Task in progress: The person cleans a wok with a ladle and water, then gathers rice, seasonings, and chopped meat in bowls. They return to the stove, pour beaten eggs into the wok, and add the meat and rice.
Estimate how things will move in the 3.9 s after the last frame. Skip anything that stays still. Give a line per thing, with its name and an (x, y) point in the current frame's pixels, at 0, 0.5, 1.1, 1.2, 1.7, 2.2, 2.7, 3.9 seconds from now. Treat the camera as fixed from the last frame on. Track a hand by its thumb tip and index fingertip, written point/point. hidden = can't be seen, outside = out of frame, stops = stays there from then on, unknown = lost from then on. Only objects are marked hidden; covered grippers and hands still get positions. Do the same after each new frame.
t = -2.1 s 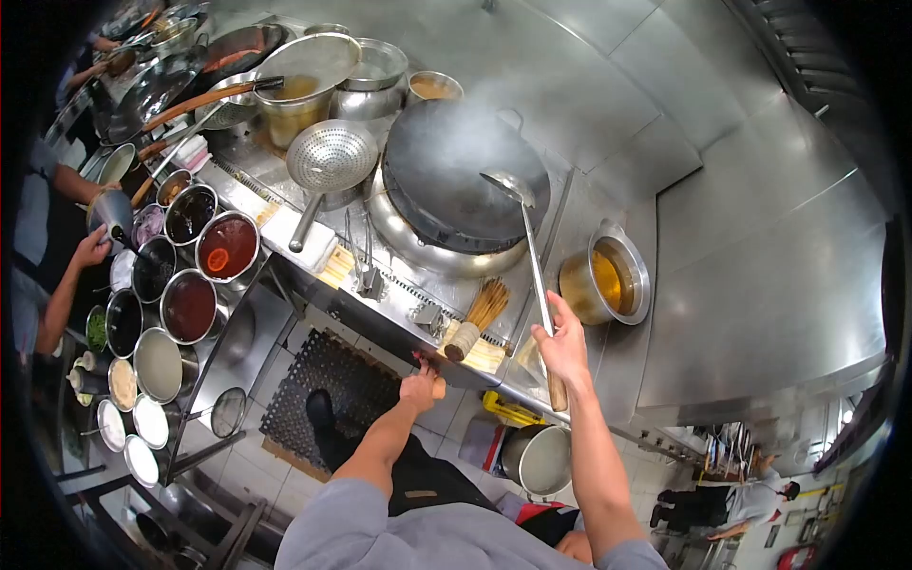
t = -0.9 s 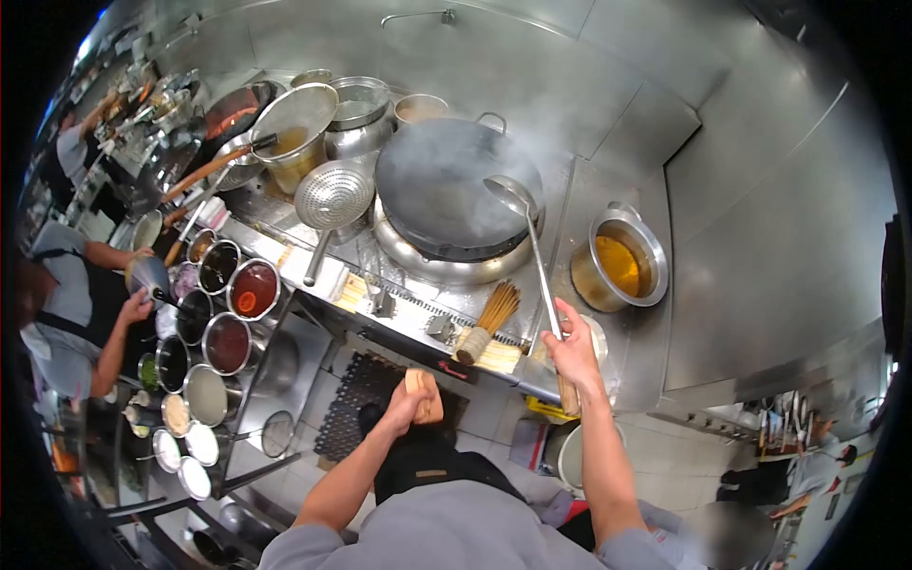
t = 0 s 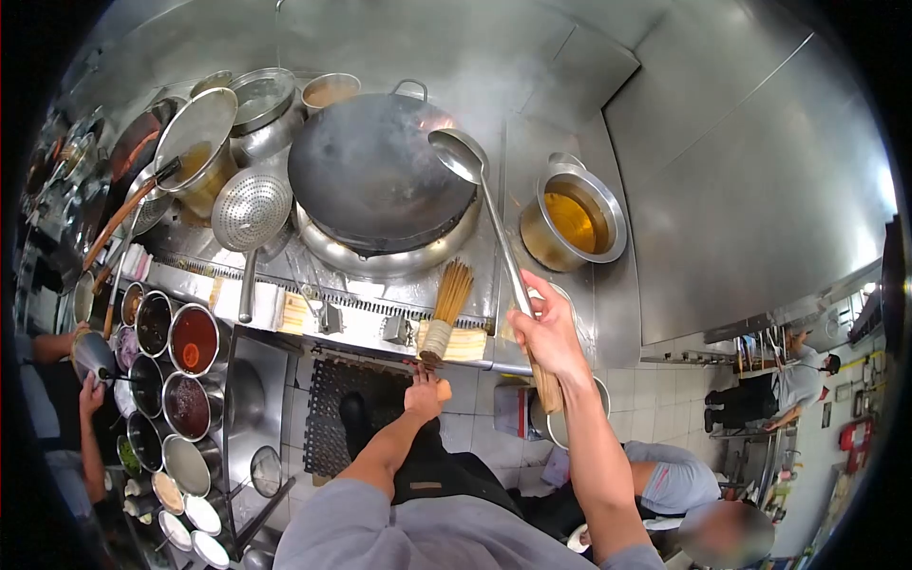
long steel ladle with wooden grip: (503, 249) (491, 253) (501, 260) (496, 260) (471, 248) (477, 242) (490, 231) (506, 239)
folded orange cloth: (442, 390) (440, 395) (366, 368) (336, 324) (341, 246) (344, 243) (346, 246) (356, 250)
left hand: (439, 400)/(430, 370) (433, 401)/(428, 376) (351, 358)/(357, 335) (322, 310)/(333, 296) (344, 225)/(347, 228) (346, 231)/(351, 238) (350, 222)/(359, 236) (360, 221)/(363, 231)
right hand: (511, 315)/(522, 276) (498, 311)/(506, 271) (509, 317)/(513, 280) (504, 318)/(508, 283) (467, 307)/(485, 276) (467, 300)/(487, 269) (487, 295)/(501, 263) (505, 300)/(515, 269)

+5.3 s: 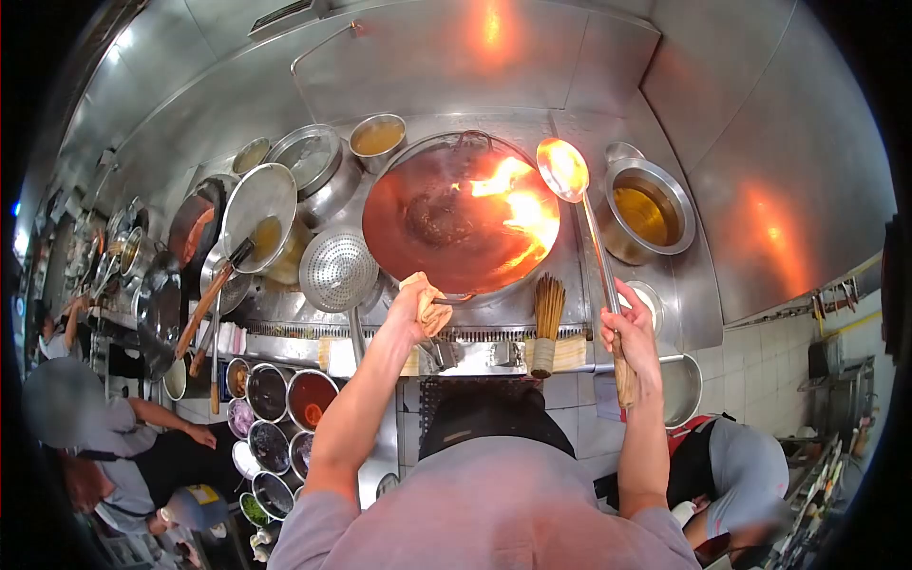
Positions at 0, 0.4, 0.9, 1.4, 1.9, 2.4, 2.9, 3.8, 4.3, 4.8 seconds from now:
black wok: (460, 218) (462, 221) (512, 210) (590, 187) (619, 161) (639, 156) (596, 164) (463, 212) (459, 209) (448, 233)
long steel ladle with wooden grip: (598, 256) (610, 269) (633, 190) (700, 175) (720, 177) (724, 188) (698, 167) (614, 264) (611, 290) (580, 336)
folded orange cloth: (429, 305) (419, 310) (478, 307) (579, 281) (616, 240) (633, 223) (573, 244) (452, 297) (452, 293) (418, 403)
left hand: (432, 282)/(423, 286) (420, 286)/(420, 288) (478, 284)/(481, 290) (582, 260)/(584, 263) (626, 228)/(617, 225) (645, 228)/(624, 222) (583, 232)/(580, 233) (447, 273)/(453, 281) (452, 274)/(454, 280) (419, 398)/(415, 383)
right hand: (606, 316)/(612, 280) (611, 314)/(619, 283) (622, 210)/(622, 191) (688, 191)/(676, 170) (707, 195)/(696, 175) (717, 205)/(708, 186) (696, 191)/(690, 165) (614, 321)/(611, 299) (606, 348)/(606, 330) (576, 376)/(589, 363)

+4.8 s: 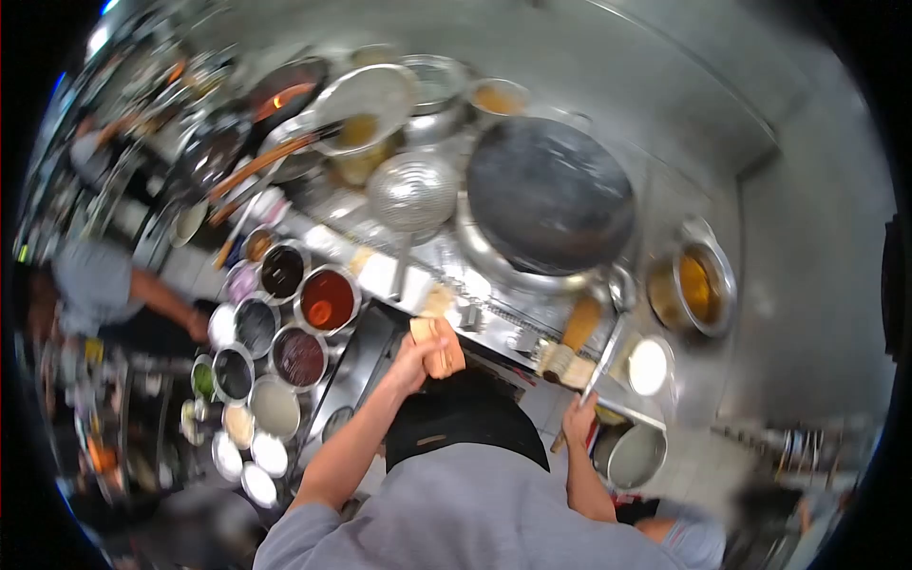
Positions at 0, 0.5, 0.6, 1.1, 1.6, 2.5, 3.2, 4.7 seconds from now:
long steel ladle with wooden grip: (601, 359) (596, 361) (586, 363) hidden hidden (602, 324) stops
folded orange cloth: (439, 346) (410, 541) (430, 566) outside outside outside outside (295, 550)
steel bowl of white rice: hidden outside outside outside outside outside (322, 559) (258, 512)
small metal spoon: hidden hidden hidden hidden hidden (239, 491) (203, 476) (231, 439)
left hand: (444, 342)/(444, 327) (409, 538)/(399, 533) (425, 565)/(416, 562) outside outside outside outside (272, 538)/(274, 535)
right hand: (576, 396)/(592, 389) (567, 395)/(586, 372) (572, 383)/(587, 358) (377, 551)/(358, 546) outside (242, 500)/(231, 475) (202, 475)/(202, 469) (233, 420)/(236, 426)

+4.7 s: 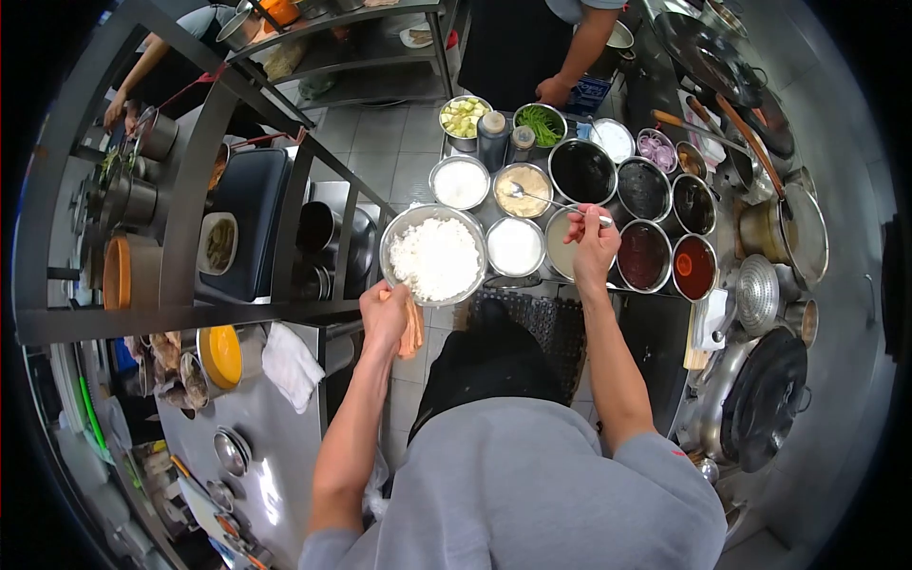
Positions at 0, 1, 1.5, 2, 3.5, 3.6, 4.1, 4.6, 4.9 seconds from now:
folded orange cloth: (410, 328) (406, 378) (406, 366) (402, 367) (391, 374) (391, 372) (404, 351) (423, 341) (434, 337)
steel bowl of white rice: (435, 255) (420, 310) (421, 296) (417, 298) (389, 304) (389, 300) (410, 277) (436, 263) (448, 256)
small metal spoon: (553, 202) (538, 252) (555, 250) (547, 255) (483, 231) (484, 229) (495, 250) (539, 197) (546, 193)
left hand: (406, 290)/(410, 289) (398, 343)/(402, 338) (398, 327)/(402, 326) (394, 329)/(398, 328) (376, 339)/(381, 337) (377, 336)/(381, 333) (392, 314)/(396, 315) (412, 302)/(416, 305) (423, 296)/(426, 298)
right hand: (594, 209)/(579, 210) (566, 251)/(555, 253) (590, 251)/(577, 253) (578, 255)/(566, 257) (513, 227)/(505, 230) (515, 226)/(507, 230) (512, 256)/(505, 254) (556, 199)/(550, 199) (573, 197)/(565, 199)

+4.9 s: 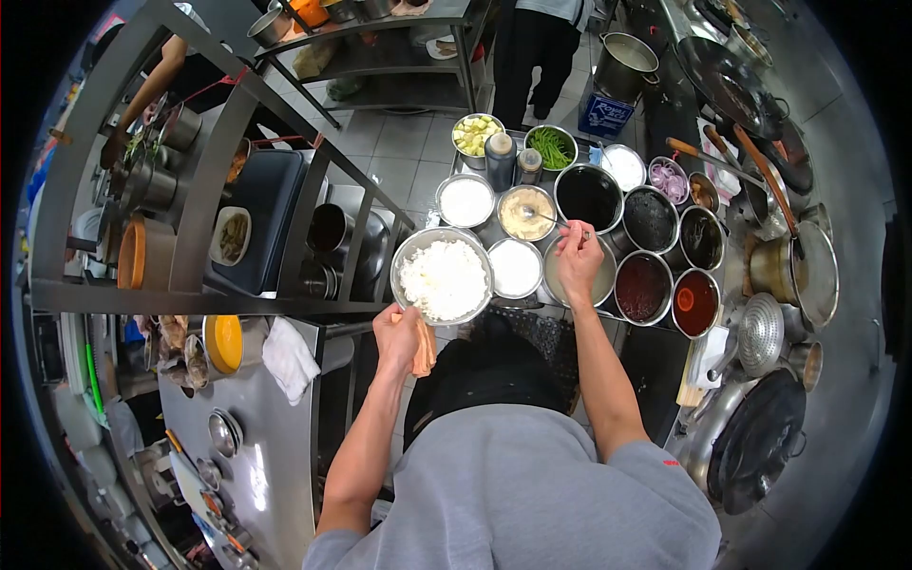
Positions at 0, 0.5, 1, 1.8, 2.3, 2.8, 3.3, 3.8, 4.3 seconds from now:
long steel ladle with wooden grip: (654, 517) (654, 517) (654, 517) (654, 517) (654, 517) (646, 536) outside outside outside
folded orange cloth: (423, 349) (430, 346) (431, 343) (358, 403) (329, 454) (319, 501) (372, 464) (437, 413) (460, 374)
steel bowl of white rice: (442, 276) (448, 274) (453, 270) (394, 348) (334, 396) (289, 472) hidden hidden hidden
left hand: (416, 309)/(420, 311) (424, 306)/(426, 312) (426, 304)/(432, 305) (358, 371)/(365, 366) (313, 427)/(317, 423) (299, 492)/(317, 495) (395, 438)/(401, 448) (460, 389)/(458, 400) (486, 349)/(473, 364)
right hand: (575, 225)/(567, 225) (575, 221)/(565, 222) (562, 262)/(554, 258) (590, 408)/(613, 402) (612, 495)/(606, 493) (615, 503)/(615, 502) outside outside outside

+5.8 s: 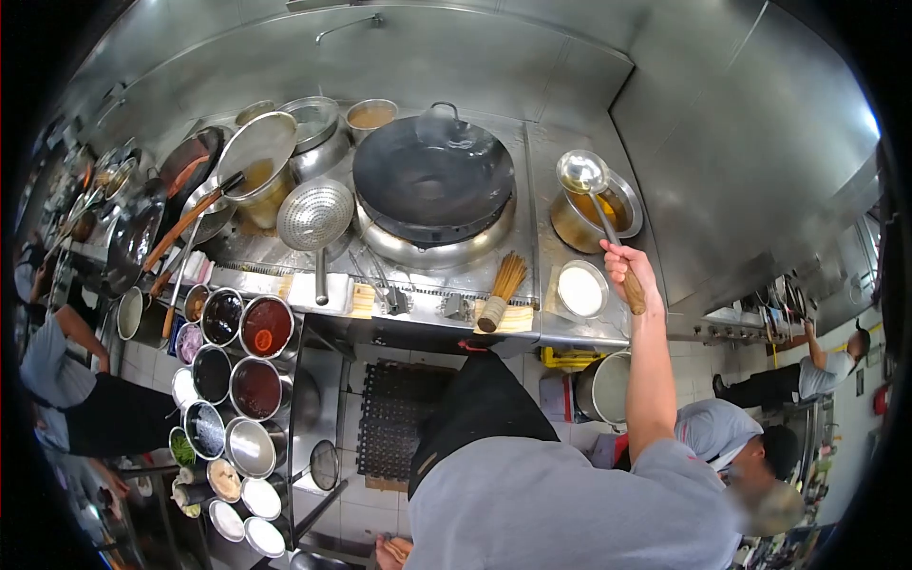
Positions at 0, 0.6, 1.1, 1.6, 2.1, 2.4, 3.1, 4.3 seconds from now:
long steel ladle with wooden grip: (606, 225) (500, 204) (603, 217) (623, 220) (601, 200) (539, 178) (510, 208) (521, 228)
folded orange cloth: (399, 550) (405, 477) (480, 373) (485, 379) (489, 376) (492, 371) (498, 370) (499, 362)
left hand: (370, 534)/(385, 545) (396, 450)/(402, 457) (471, 352)/(474, 356) (472, 355)/(474, 356) (475, 357)/(477, 353) (478, 352)/(479, 351) stops
right hand: (613, 245)/(604, 243) (511, 247)/(514, 238) (612, 269)/(613, 261) (634, 265)/(630, 261) (632, 240)/(621, 234) (588, 224)/(572, 217) (535, 258)/(535, 244) (541, 265)/(541, 253)

